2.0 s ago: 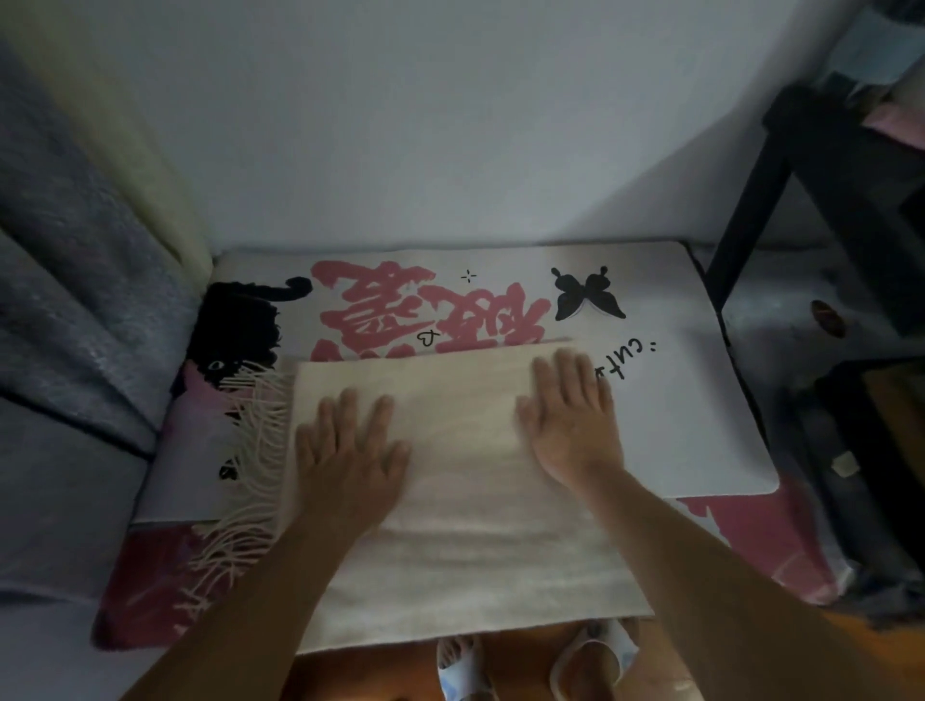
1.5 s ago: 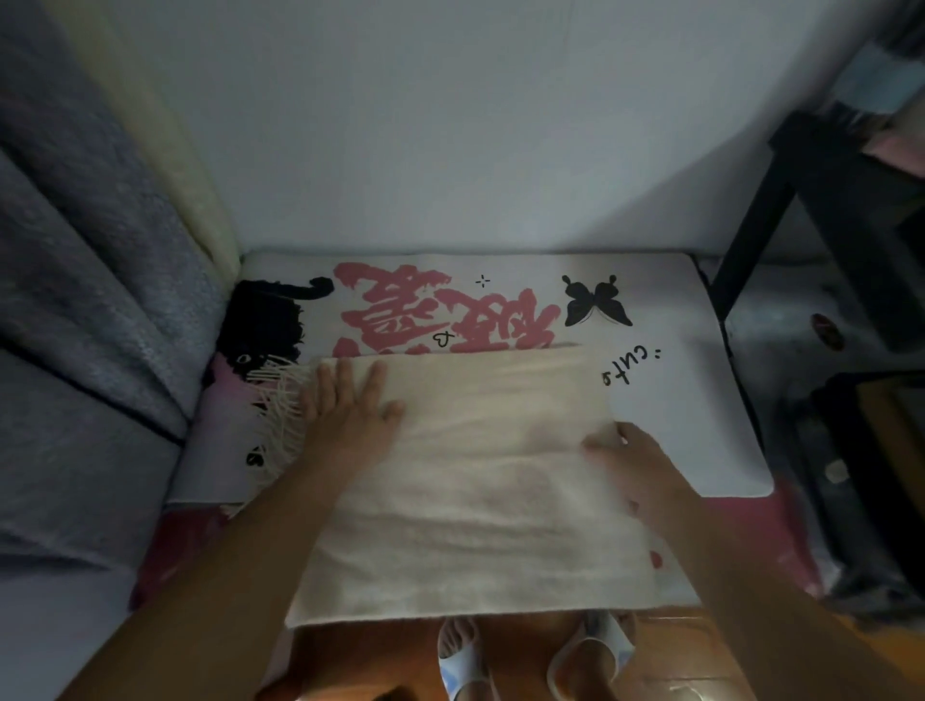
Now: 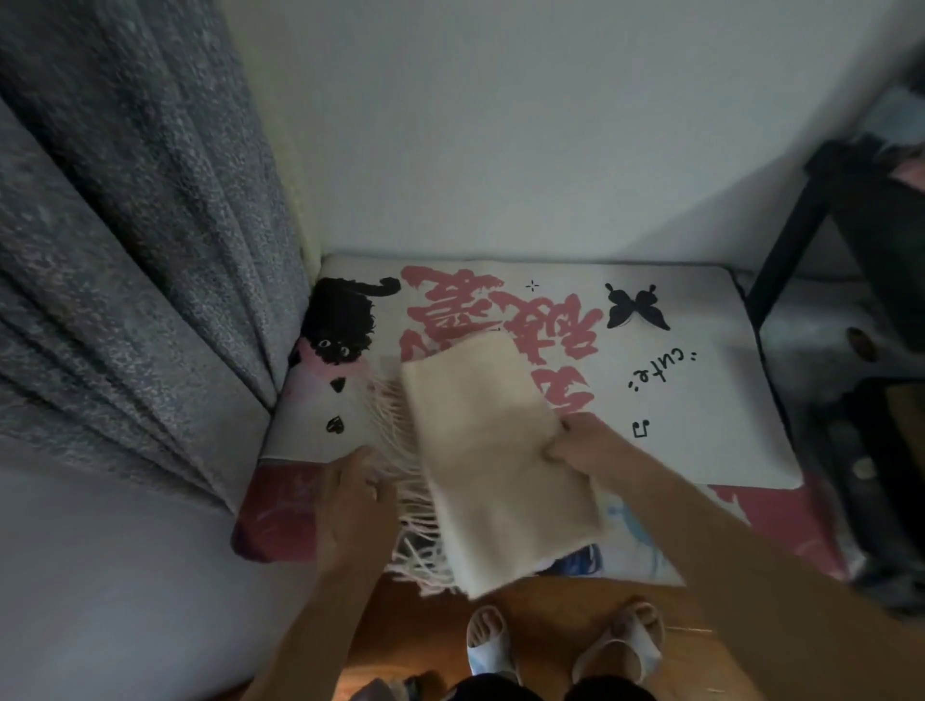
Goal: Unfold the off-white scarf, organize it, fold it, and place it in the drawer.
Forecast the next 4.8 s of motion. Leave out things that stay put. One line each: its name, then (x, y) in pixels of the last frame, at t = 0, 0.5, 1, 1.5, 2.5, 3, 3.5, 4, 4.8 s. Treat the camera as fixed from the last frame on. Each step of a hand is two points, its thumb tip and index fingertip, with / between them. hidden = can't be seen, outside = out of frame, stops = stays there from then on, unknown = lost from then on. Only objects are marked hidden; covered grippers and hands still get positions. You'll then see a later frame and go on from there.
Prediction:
off-white fringed scarf: (494, 460) (635, 424) (571, 435) (578, 443) (584, 432) (584, 432) (574, 434) (507, 426) (478, 442)
left hand: (382, 485)/(372, 452) (555, 377)/(526, 377) (463, 423)/(458, 434) (470, 466)/(458, 482) (510, 418)/(482, 380) (542, 415)/(517, 370) (572, 442)/(564, 394) (502, 386)/(492, 403) (441, 410)/(424, 376)
right hand: (549, 455)/(548, 442) (715, 433)/(758, 412) (667, 429)/(677, 418) (685, 464)/(700, 460) (586, 408)/(598, 372) (629, 435)/(660, 393) (608, 436)/(601, 406) (471, 452)/(496, 396) (480, 408)/(473, 375)

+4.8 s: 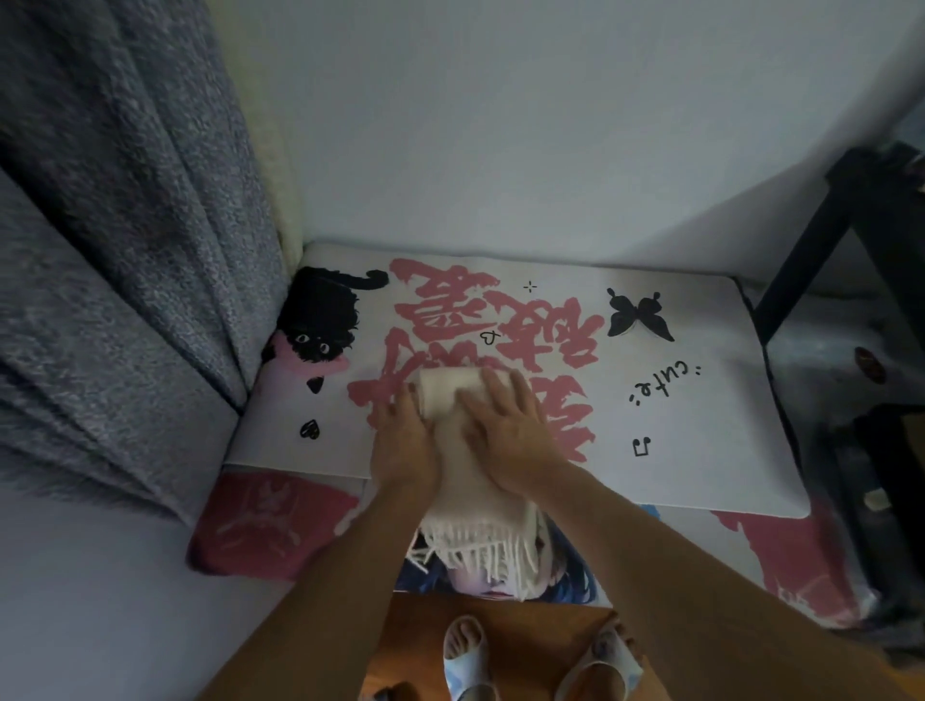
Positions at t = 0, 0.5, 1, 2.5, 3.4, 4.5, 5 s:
off-white fringed scarf: (465, 460) (478, 453) (551, 475) (525, 489) (528, 484) outside outside
left hand: (425, 419)/(408, 381) (488, 426)/(478, 378) (518, 454)/(491, 444) (489, 465)/(460, 439) (518, 454)/(518, 458) outside outside
right hand: (468, 420)/(462, 383) (495, 470)/(532, 428) (585, 442)/(566, 394) (598, 453)/(584, 422) (502, 569)/(544, 465) outside outside

